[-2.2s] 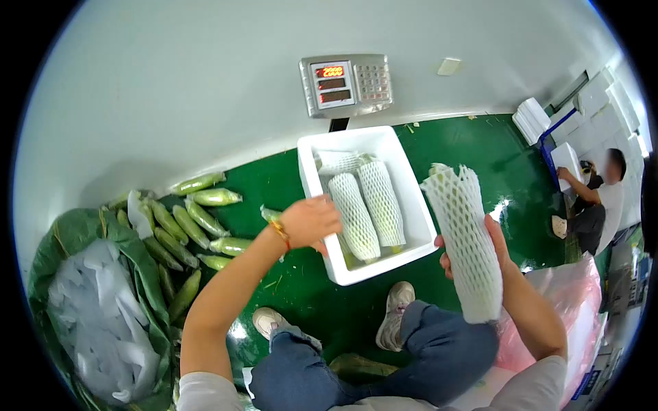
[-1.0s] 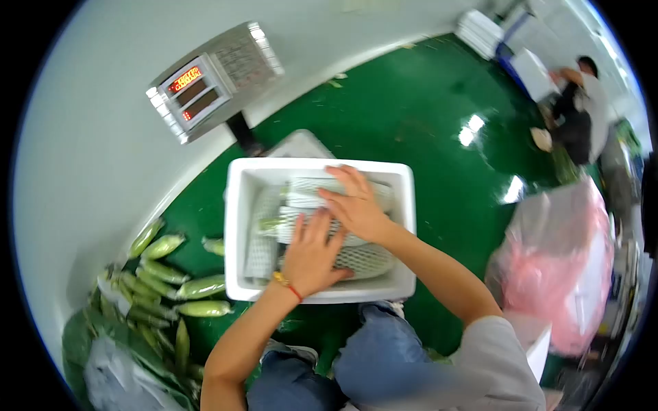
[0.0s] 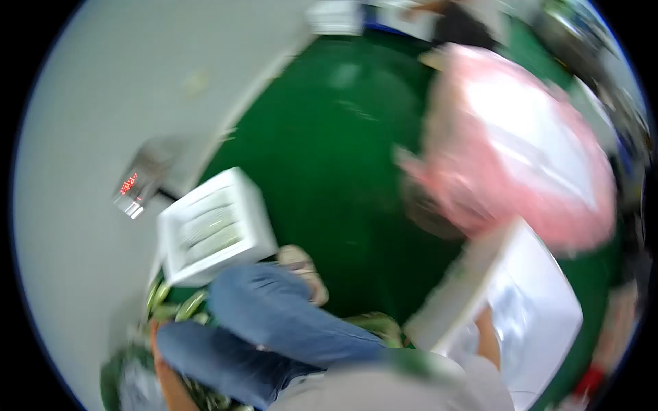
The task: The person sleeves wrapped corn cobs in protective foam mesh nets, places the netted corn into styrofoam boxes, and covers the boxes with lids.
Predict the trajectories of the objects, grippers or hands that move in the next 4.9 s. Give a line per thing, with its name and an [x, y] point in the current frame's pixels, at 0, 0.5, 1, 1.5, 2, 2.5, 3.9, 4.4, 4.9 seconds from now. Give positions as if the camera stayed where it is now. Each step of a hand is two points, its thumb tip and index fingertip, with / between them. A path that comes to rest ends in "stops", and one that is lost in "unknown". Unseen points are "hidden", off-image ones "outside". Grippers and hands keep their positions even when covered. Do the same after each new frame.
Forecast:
white styrofoam box: [214, 228] [214, 228] [214, 228] [214, 228] [214, 228] [262, 196] [332, 83] [345, 86] [345, 86]
white ice pack: hidden hidden hidden [265, 222] [222, 229] [331, 90] stops
large pink plastic bag: [509, 149] [509, 149] [509, 149] [509, 149] [509, 149] [509, 149] [509, 149] [509, 149] [526, 169]
left hand: [151, 317]/[165, 321] [157, 308]/[176, 314] [157, 308]/[180, 315] [184, 295]/[188, 287] [164, 264]/[161, 257] [221, 227]/[211, 210] [168, 272]/[166, 268] [160, 267]/[160, 261] [133, 272]/[137, 264]
right hand: [466, 307]/[474, 299] [410, 295]/[421, 281] [411, 292]/[427, 275] [196, 237]/[178, 232] [191, 248]/[174, 234] [281, 222]/[274, 208] [342, 107]/[337, 82] [407, 152]/[416, 127] [429, 175]/[434, 185]

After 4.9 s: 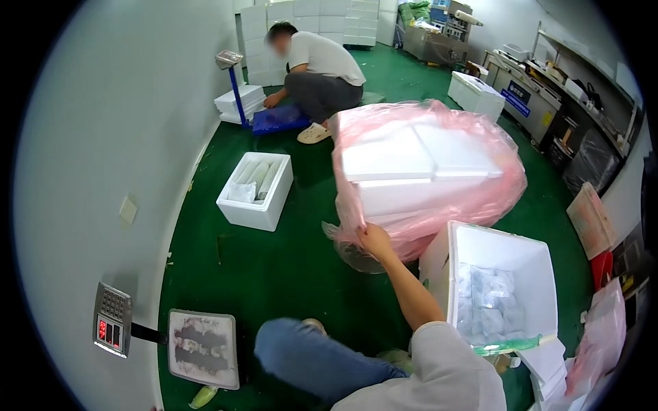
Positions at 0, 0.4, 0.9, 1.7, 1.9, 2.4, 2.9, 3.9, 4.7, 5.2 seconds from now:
large pink plastic bag: [427, 180] [412, 196] [407, 216] [412, 208] [412, 208] [405, 211] [399, 213] stops
stack of white styrofoam lids: [388, 156] [388, 156] [388, 156] [402, 190] [400, 189] [400, 191] [383, 196] [410, 182] [380, 180] [377, 177]
white styrofoam lid: [458, 150] [458, 150] [458, 150] [458, 150] [458, 150] [458, 150] [458, 150] [458, 150] [472, 153] [474, 155]
left hand: outside/[157, 409] [173, 333]/[174, 324] [355, 291]/[349, 267] [339, 207]/[344, 169] [329, 184]/[332, 151] [345, 197]/[351, 157] [313, 224]/[304, 221] [344, 235]/[331, 223] [346, 240]/[340, 233] [352, 235]/[342, 228]
right hand: [356, 230]/[363, 235] [325, 275]/[334, 273] [372, 297]/[373, 290] [380, 246]/[379, 242] [374, 245]/[381, 232] [357, 282]/[358, 274] [401, 218]/[412, 202] [410, 228]/[441, 219] [497, 175]/[497, 158] [508, 168]/[509, 170]

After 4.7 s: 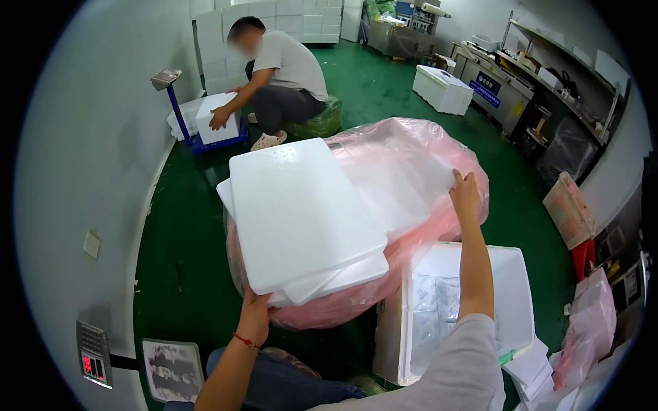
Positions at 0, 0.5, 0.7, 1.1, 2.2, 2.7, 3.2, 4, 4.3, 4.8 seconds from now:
stack of white styrofoam lids: [303, 218] [307, 213] [312, 214] [316, 224] [141, 274] [137, 215] [151, 218] stops
white styrofoam lid: [427, 164] [430, 165] [432, 161] [377, 187] hidden hidden hidden hidden hidden hidden
white styrofoam box: hidden hidden hidden hidden [303, 240] [303, 240] [303, 240] [238, 164] [197, 166] [168, 360]
left hand: [270, 287]/[267, 276] [274, 282]/[269, 270] [258, 274]/[269, 271] [298, 299]/[285, 283] [139, 334]/[143, 325] [142, 254]/[150, 264] [215, 327]/[217, 323] [100, 259]/[129, 209] [97, 309]/[111, 278] unknown
right hand: [457, 188]/[457, 168] [470, 178]/[473, 179] [481, 183]/[483, 184] [473, 280]/[468, 261] [235, 366]/[216, 342] [267, 349]/[258, 338] [276, 331]/[271, 320] [397, 255]/[392, 205] [267, 184]/[247, 171] [171, 397]/[154, 383]

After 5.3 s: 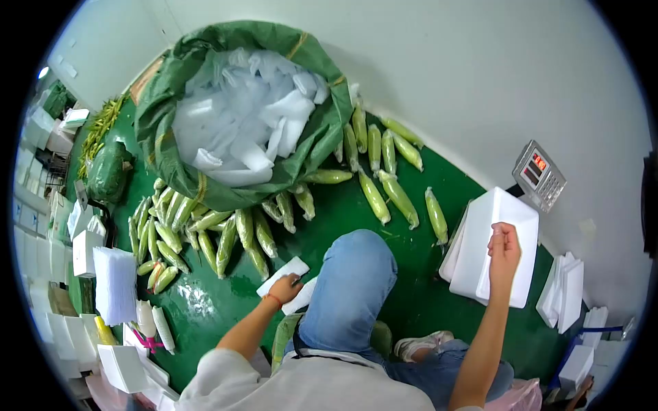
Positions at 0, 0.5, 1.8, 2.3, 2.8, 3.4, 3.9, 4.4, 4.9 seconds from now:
white foam mesh net: [283, 275] [305, 249] [324, 215] [391, 234] [380, 210] [380, 214] [387, 279] stops
white foam mesh net: [300, 296] [300, 296] [300, 296] [300, 296] [300, 296] [300, 296] [317, 244] [388, 285] [414, 268]
plastic-wrapped green corn cob: [374, 197] [374, 197] [374, 197] [374, 197] [370, 192] [375, 230] [380, 296] [380, 304] [379, 311]
plastic-wrapped green corn cob: [436, 216] [436, 216] [411, 193] [408, 198] [408, 198] [408, 198] [408, 198] [408, 198] [412, 214]
left hand: [303, 286]/[297, 278] [301, 262]/[297, 251] [348, 231]/[349, 221] [381, 217]/[378, 213] [368, 198]/[372, 186] [374, 212]/[378, 216] [338, 203]/[343, 194] [402, 229]/[404, 230] [410, 203]/[411, 199]
right hand: [495, 231]/[495, 227] [408, 282]/[408, 283] [402, 205]/[417, 188] [384, 218]/[378, 219] [380, 223]/[382, 216] [385, 213]/[382, 212] [371, 282]/[380, 259] [419, 225]/[410, 229] [424, 212]/[419, 209]

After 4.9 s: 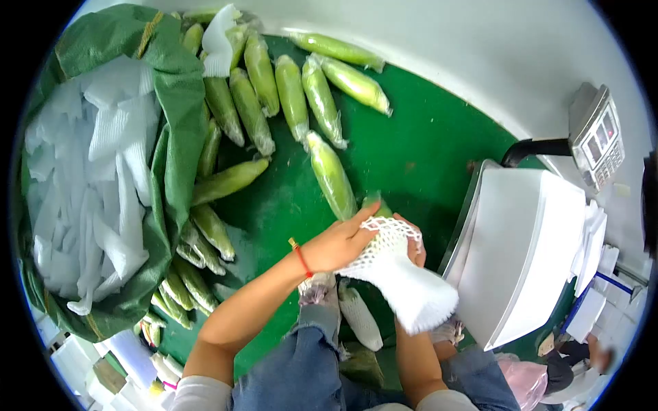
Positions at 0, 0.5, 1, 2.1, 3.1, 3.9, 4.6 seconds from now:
white styrofoam box: [519, 252] [519, 252] [522, 253] [478, 196] stops
white foam mesh net: [401, 275] [384, 297] [407, 306] stops
white foam mesh net: hidden hidden hidden [156, 186] [336, 185] [297, 263] [481, 186]
white foam mesh net: hidden hidden hidden hidden [240, 214] [240, 214] [278, 269]
white foam mesh net: hidden hidden hidden [146, 247] [146, 247] [146, 247] [182, 243]
plastic-wrapped green corn cob: [382, 221] [384, 298] [407, 306] stops
plastic-wrapped green corn cob: [331, 177] [331, 177] [331, 177] [331, 177] [331, 177] [298, 265] [482, 186]
left hand: [370, 230]/[375, 206] [391, 277]/[401, 246] [466, 215]/[473, 229] [133, 178]/[115, 154] [307, 169]/[305, 163] [289, 214]/[297, 200] [277, 223]/[270, 207]
right hand: [403, 230]/[394, 218] [401, 265]/[404, 239] [484, 326]/[505, 297] [287, 313]/[281, 300] [345, 177]/[349, 164] [310, 212]/[316, 191] [470, 194]/[494, 155]

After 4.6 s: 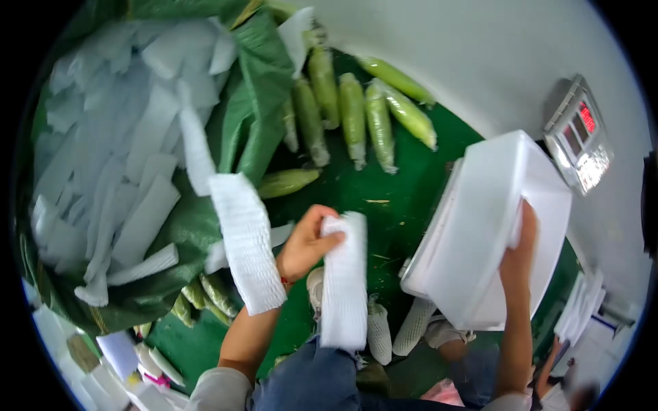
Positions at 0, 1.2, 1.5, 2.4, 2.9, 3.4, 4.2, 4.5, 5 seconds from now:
white foam mesh net: [344, 279] [328, 284] [362, 272] [513, 243] [513, 243] [513, 243] [513, 243] [513, 243] hidden
white foam mesh net: [247, 242] [257, 262] [257, 262] [392, 296] [350, 217] [353, 255] [403, 323] [522, 261] [515, 237]
white foam mesh net: [218, 255] [218, 255] [218, 255] [218, 255] [218, 255] [218, 255] [218, 255] [232, 278] [381, 312]
plastic-wrapped green corn cob: [288, 183] [328, 274] [364, 276] [513, 243] [513, 243] [513, 243] [513, 243] [513, 243] hidden
plastic-wrapped green corn cob: [311, 121] [311, 121] [311, 121] [311, 121] [311, 121] [325, 210] [401, 318] [521, 259] [515, 238]
left hand: [342, 236]/[337, 219] [305, 251]/[320, 242] [343, 252]/[346, 250] [409, 243]/[403, 245] [317, 200]/[313, 196] [306, 226]/[326, 200] [311, 289]/[322, 239] [286, 272]/[287, 269] [389, 247]/[387, 244]
right hand: [506, 229]/[528, 201] [345, 249]/[344, 248] [364, 243]/[360, 238] [420, 268]/[418, 240] [350, 213]/[344, 203] [335, 221]/[332, 209] [419, 334]/[408, 285] [521, 261]/[543, 236] [390, 267]/[388, 243]

